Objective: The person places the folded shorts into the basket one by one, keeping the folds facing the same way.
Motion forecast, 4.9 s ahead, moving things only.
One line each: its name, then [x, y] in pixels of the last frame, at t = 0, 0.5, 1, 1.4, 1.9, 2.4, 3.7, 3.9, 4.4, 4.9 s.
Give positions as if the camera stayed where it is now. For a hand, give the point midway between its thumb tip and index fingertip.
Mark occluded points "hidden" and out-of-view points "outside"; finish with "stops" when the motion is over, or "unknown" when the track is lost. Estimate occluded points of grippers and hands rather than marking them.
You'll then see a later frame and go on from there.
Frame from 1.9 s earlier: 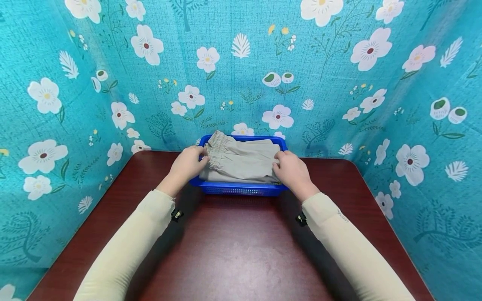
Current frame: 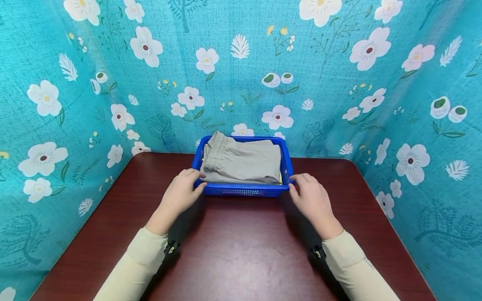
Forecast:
left hand: [209, 181] [208, 183] [205, 181] [203, 179] [197, 178] [193, 178] [191, 182] stops
right hand: [295, 182] [300, 185] [301, 183] [305, 181] [307, 182] [313, 181] [311, 184] stops

